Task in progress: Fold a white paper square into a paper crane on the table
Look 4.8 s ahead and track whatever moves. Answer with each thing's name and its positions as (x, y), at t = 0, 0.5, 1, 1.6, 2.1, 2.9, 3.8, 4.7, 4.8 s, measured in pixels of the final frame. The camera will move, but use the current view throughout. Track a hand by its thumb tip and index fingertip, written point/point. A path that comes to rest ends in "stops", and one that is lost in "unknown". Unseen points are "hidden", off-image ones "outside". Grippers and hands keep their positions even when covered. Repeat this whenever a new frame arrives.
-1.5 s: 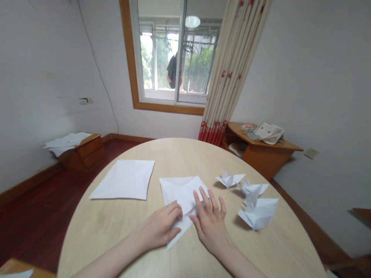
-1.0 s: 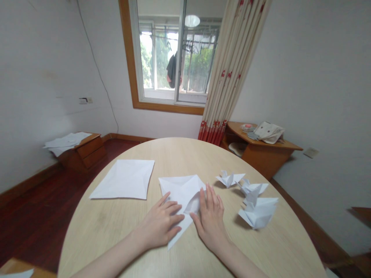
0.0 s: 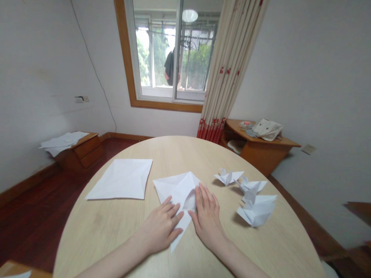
left hand: (183, 230)/(185, 214) (182, 226)/(184, 214) (179, 222)/(183, 213) (176, 222)/(183, 215) (174, 222)/(184, 217) (183, 228)/(182, 210) (174, 224)/(184, 219) (177, 211)/(177, 210) (178, 211)/(176, 210)
right hand: (194, 206)/(197, 187) (192, 204)/(197, 186) (195, 207)/(195, 215) (189, 228)/(189, 236) (187, 244)/(187, 249) (187, 224)/(190, 233) (195, 224)/(187, 211) (192, 213)/(189, 215) (192, 212)/(190, 216)

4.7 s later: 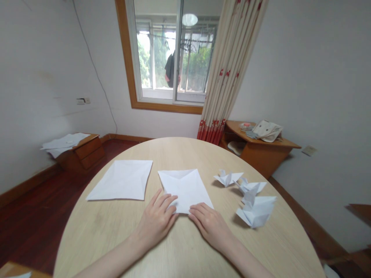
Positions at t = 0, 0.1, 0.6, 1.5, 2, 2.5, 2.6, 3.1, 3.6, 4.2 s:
left hand: (177, 211)/(177, 211) (178, 211)/(176, 211) (174, 206)/(173, 208) (172, 202)/(171, 204) (173, 203)/(168, 185) (173, 205)/(164, 184) (173, 205)/(165, 184) (172, 205)/(165, 181) (168, 201)/(162, 179) (169, 201)/(164, 180)
right hand: (191, 214)/(188, 215) (192, 213)/(190, 216) (193, 213)/(188, 217) (192, 214)/(196, 220) (190, 216)/(192, 222) (190, 218)/(187, 219) (190, 219)/(186, 216) (191, 222)/(184, 218) (187, 224)/(179, 226) (186, 228)/(176, 220)

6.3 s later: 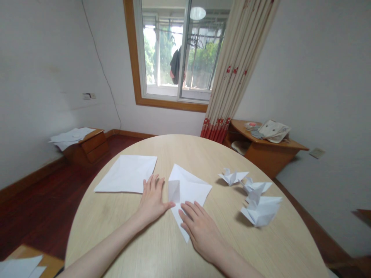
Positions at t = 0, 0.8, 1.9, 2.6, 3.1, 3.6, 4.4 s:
left hand: (171, 202)/(164, 179) (171, 201)/(167, 180) (171, 202)/(167, 183) (172, 200)/(173, 177) (172, 194)/(168, 173) (178, 204)/(183, 200) (181, 210)/(179, 212)
right hand: (183, 223)/(178, 213) (181, 236)/(174, 219) (202, 244)/(178, 237) (198, 239)/(178, 236) (197, 222)/(183, 217) (196, 221)/(182, 210) (193, 215)/(187, 201)

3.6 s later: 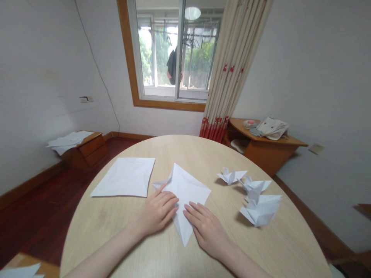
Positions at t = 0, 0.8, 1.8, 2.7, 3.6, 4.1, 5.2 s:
creased white paper square: (180, 195) (181, 195) (191, 198) (193, 198) (192, 195) (188, 195) (182, 196)
left hand: (176, 207)/(181, 203) (179, 212)/(178, 214) (187, 238)/(181, 206) (185, 222)/(177, 217) (181, 219)/(184, 212) (182, 226)/(191, 217) (189, 239)/(185, 223)
right hand: (195, 223)/(181, 212) (192, 217)/(185, 202) (195, 231)/(190, 219) (212, 234)/(191, 216) (206, 204)/(200, 190) (201, 203)/(197, 187) (196, 207)/(196, 187)

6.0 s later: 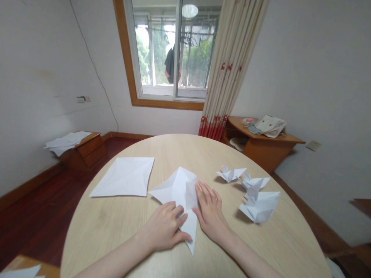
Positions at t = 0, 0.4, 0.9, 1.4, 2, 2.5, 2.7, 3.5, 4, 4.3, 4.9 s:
left hand: (194, 241)/(187, 219) (195, 242)/(189, 214) (193, 243)/(189, 213) (193, 241)/(188, 213) (185, 221)/(188, 214) (182, 222)/(188, 213) stops
right hand: (197, 204)/(196, 185) (196, 204)/(196, 184) (197, 204)/(197, 185) (197, 204)/(197, 184) (199, 206)/(200, 212) (198, 216)/(200, 224) (197, 220)/(201, 227) (198, 241)/(202, 245) (200, 250)/(203, 255) (200, 249)/(203, 251) (195, 212)/(193, 217)

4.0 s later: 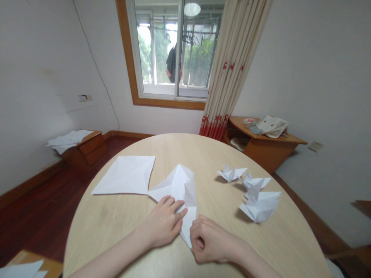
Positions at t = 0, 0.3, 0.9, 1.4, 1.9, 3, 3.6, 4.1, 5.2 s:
creased white paper square: (179, 192) (179, 192) (181, 192) (184, 193) (187, 192) (189, 191) (187, 192) (191, 195) (193, 195)
left hand: (181, 220)/(189, 212) (181, 219)/(188, 211) (180, 219)/(186, 210) (185, 227)/(187, 206) (179, 224)/(188, 213) (172, 207)/(185, 196) (166, 200)/(168, 178) (174, 202)/(170, 179) (175, 204)/(176, 186)
right hand: (200, 248)/(203, 252) (200, 246)/(202, 249) (195, 210)/(193, 215) (201, 212)/(188, 200) (202, 204)/(197, 204) (198, 206)/(197, 211) (195, 207)/(196, 214) (195, 212)/(195, 216) (195, 217)/(187, 211)

